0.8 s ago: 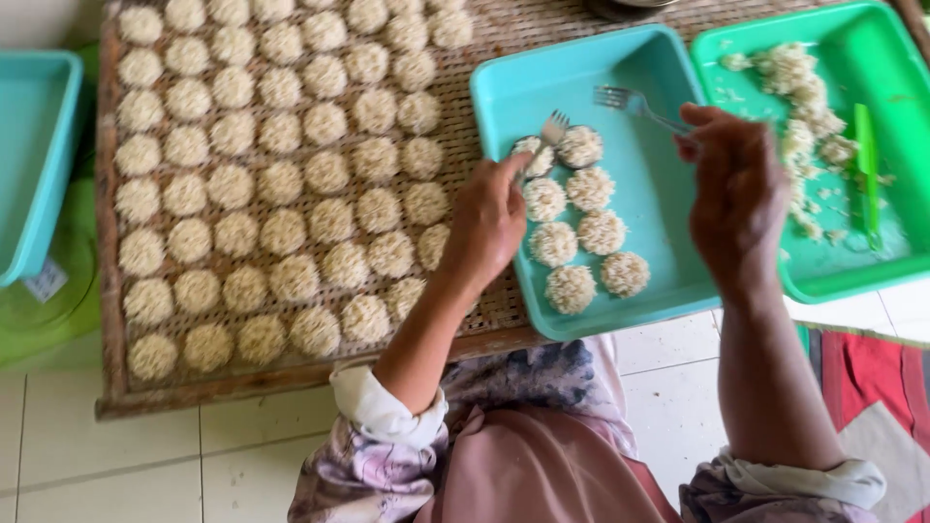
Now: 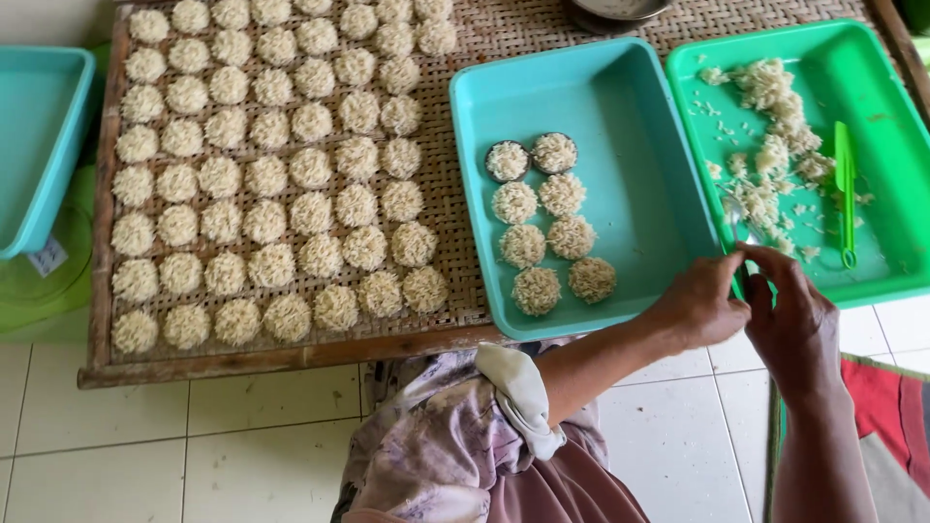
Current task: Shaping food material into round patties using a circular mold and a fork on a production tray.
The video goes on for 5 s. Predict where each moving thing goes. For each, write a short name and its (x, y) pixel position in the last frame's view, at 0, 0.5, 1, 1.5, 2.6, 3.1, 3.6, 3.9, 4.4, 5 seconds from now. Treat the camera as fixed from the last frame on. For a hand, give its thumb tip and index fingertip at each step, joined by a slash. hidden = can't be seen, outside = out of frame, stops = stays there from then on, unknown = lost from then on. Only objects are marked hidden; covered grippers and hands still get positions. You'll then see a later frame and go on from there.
metal ring mold: (507, 161) (507, 161) (507, 161) (502, 158) (680, 100) (841, 106) outside (610, 4) stops
left hand: (736, 304)/(744, 265) (734, 319)/(751, 283) (648, 341)/(671, 274) (454, 318)/(487, 280) (477, 292)/(487, 253) (473, 292)/(487, 257) (474, 301)/(489, 266) stops
right hand: (759, 282)/(757, 251) (746, 277)/(737, 257) (608, 169)/(601, 153) (491, 178)/(509, 141) (671, 129)/(694, 80) (819, 133)/(871, 77) (648, 1)/outside outside (552, 184)/(542, 137) (554, 184)/(560, 134)

